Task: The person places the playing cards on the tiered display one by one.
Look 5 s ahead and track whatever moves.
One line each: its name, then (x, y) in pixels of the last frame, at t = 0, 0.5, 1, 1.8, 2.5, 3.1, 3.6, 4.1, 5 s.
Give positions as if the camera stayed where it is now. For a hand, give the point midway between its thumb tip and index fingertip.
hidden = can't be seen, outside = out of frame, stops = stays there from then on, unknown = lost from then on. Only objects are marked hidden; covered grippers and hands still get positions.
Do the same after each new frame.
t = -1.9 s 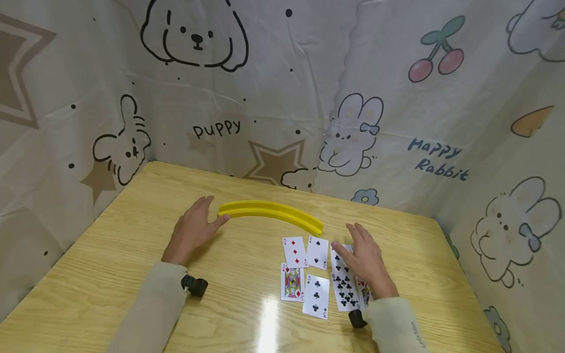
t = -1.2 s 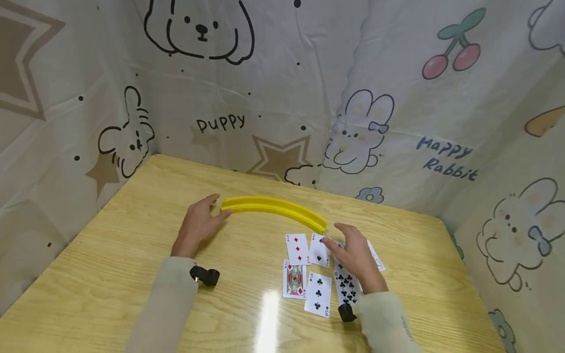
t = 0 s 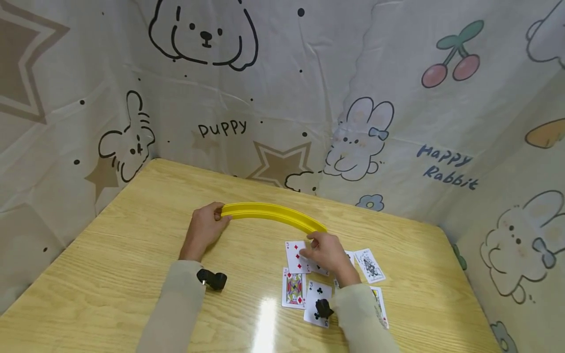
three of diamonds card: (298, 257) (297, 256) (296, 257) (300, 257) (300, 247) (296, 237) (287, 225) (277, 216) (257, 202)
right hand: (302, 243) (298, 249) (299, 245) (304, 241) (306, 235) (301, 227) (295, 217) (286, 208) (266, 196)

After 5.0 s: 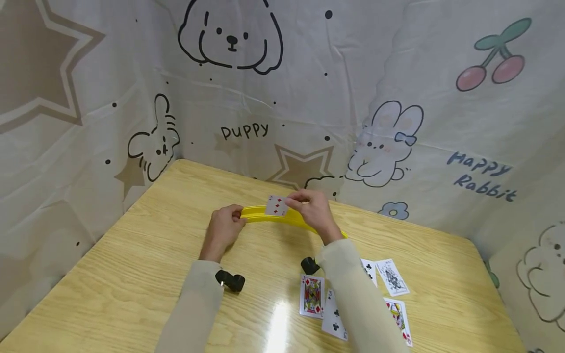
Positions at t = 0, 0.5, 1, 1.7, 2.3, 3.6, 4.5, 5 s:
three of diamonds card: (276, 206) (263, 201) stops
right hand: (286, 200) (272, 192) (267, 192) (267, 193) (275, 192) (310, 226) (318, 248) (320, 261)

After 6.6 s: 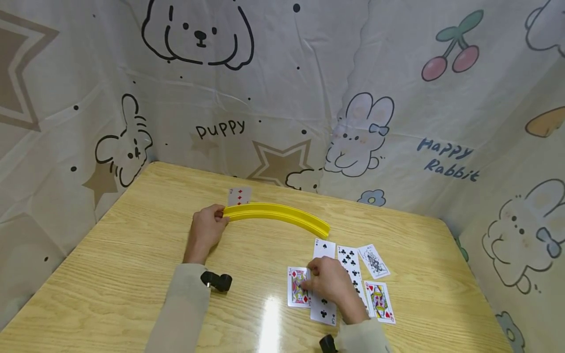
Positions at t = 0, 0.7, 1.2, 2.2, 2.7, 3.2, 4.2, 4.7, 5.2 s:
jack of diamonds card: (299, 286) (299, 287) (297, 282) (292, 270) (291, 265) (288, 252) (272, 231) (263, 224) (253, 216)
right hand: (302, 274) (304, 271) (301, 268) (300, 259) (299, 254) (297, 246) (281, 226) (270, 219) (260, 210)

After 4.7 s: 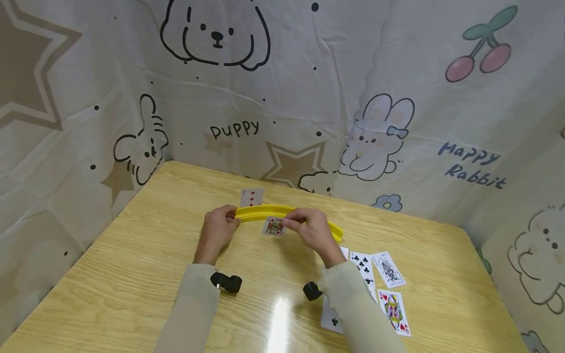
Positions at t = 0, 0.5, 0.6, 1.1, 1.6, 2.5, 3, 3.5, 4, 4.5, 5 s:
jack of diamonds card: (275, 227) (265, 218) (263, 216) (255, 210) (253, 209) stops
right hand: (282, 221) (272, 212) (270, 210) (263, 204) (261, 203) (258, 203) (258, 201) (268, 208) (279, 216) (297, 226) (309, 234)

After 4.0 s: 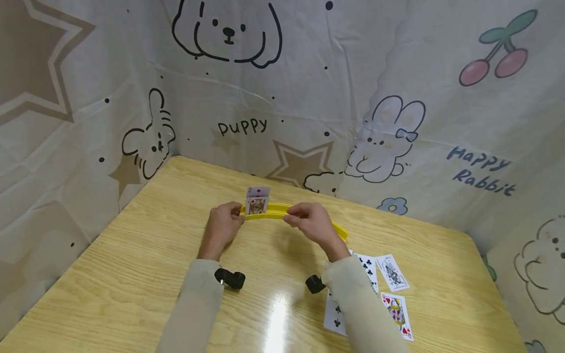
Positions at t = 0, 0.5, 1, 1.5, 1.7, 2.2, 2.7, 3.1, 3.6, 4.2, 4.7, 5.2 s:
two of spades card: (348, 260) (348, 260) (348, 260) (348, 260) (348, 260) (348, 260) (348, 260) (348, 260) (349, 264) (347, 271) stops
right hand: (285, 215) (302, 226) (314, 234) (328, 239) (333, 241) (342, 244) (345, 249) (346, 250) (345, 252) (342, 255) (339, 250) (339, 247)

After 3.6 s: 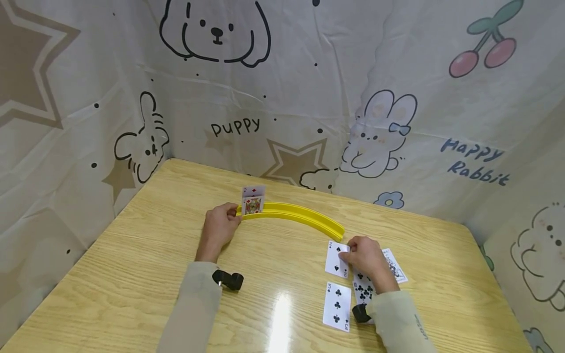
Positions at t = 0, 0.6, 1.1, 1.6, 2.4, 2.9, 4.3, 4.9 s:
two of spades card: (337, 260) (334, 264) (333, 263) (328, 258) (325, 244) (315, 234) (295, 212) (287, 200)
right hand: (342, 248) (339, 251) (336, 247) (336, 243) (333, 233) (324, 225) (303, 204) (294, 194)

